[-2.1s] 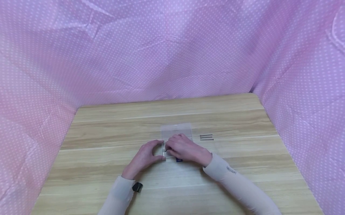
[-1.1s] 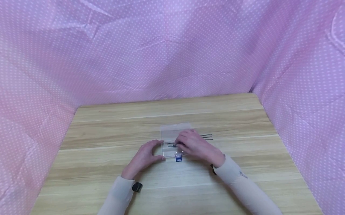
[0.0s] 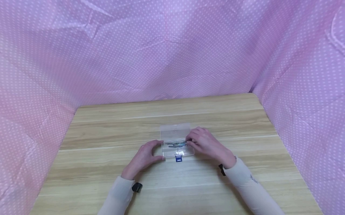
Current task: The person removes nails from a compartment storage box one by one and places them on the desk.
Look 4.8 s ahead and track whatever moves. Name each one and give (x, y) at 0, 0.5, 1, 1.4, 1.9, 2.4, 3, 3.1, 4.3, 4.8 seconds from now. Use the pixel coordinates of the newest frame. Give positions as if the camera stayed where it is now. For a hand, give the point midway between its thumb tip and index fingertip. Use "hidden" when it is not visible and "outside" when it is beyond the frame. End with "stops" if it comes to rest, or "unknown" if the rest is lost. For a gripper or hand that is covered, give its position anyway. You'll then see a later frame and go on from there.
dark metal nail: (190, 140) (196, 141) (200, 141) (204, 140) (206, 140) (206, 140) (207, 140) (207, 140) (207, 141) (207, 143)
right hand: (186, 144) (191, 143) (197, 143) (200, 142) (202, 142) (203, 141) (203, 143) (203, 143) (206, 140) (207, 142)

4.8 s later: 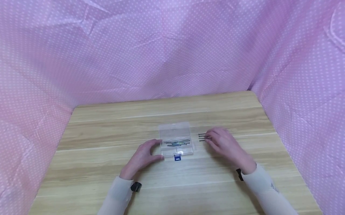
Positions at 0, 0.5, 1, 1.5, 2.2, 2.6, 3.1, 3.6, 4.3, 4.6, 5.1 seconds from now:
right hand: (205, 140) (195, 145) (189, 148) stops

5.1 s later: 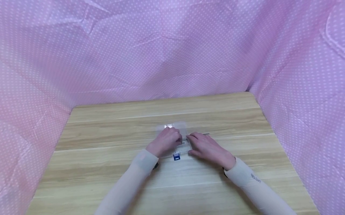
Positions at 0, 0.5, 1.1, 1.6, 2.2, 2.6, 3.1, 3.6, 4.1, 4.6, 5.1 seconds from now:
thin metal nail: hidden hidden (176, 139) (171, 138) (158, 140) (151, 142) (146, 143) stops
left hand: (179, 144) (181, 144) (180, 142) (173, 141) (160, 142) (152, 144) (148, 145) (147, 146) (146, 146) (150, 143) (167, 144)

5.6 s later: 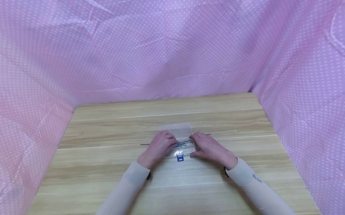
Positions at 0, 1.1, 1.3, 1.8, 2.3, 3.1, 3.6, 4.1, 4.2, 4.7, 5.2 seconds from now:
thin metal nail: hidden hidden hidden hidden hidden (179, 141) (178, 139) (174, 139) (173, 139) (169, 139) (163, 140)
left hand: (176, 146) (177, 146) (176, 145) (177, 146) (177, 146) (178, 142) (176, 141) (172, 140) (171, 140) (166, 141) (160, 141)

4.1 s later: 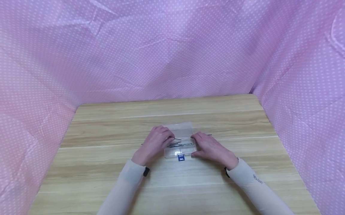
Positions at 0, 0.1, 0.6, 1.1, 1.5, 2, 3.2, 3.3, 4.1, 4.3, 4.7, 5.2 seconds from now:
thin metal nail: (175, 139) (174, 139) (170, 139) (164, 139) (158, 141) (154, 144) (147, 146) stops
left hand: (173, 140) (172, 140) (167, 141) (161, 141) (155, 143) (151, 145) (144, 148) (144, 148) (144, 148) (145, 148) (152, 144) (166, 143)

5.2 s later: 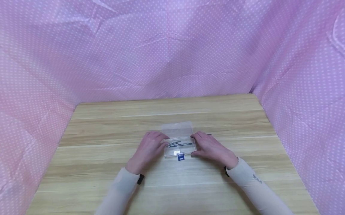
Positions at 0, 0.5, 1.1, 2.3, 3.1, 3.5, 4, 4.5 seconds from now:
left hand: (166, 143) (176, 143) (181, 144) (182, 144) (182, 144) (182, 143) (182, 140) (180, 139)

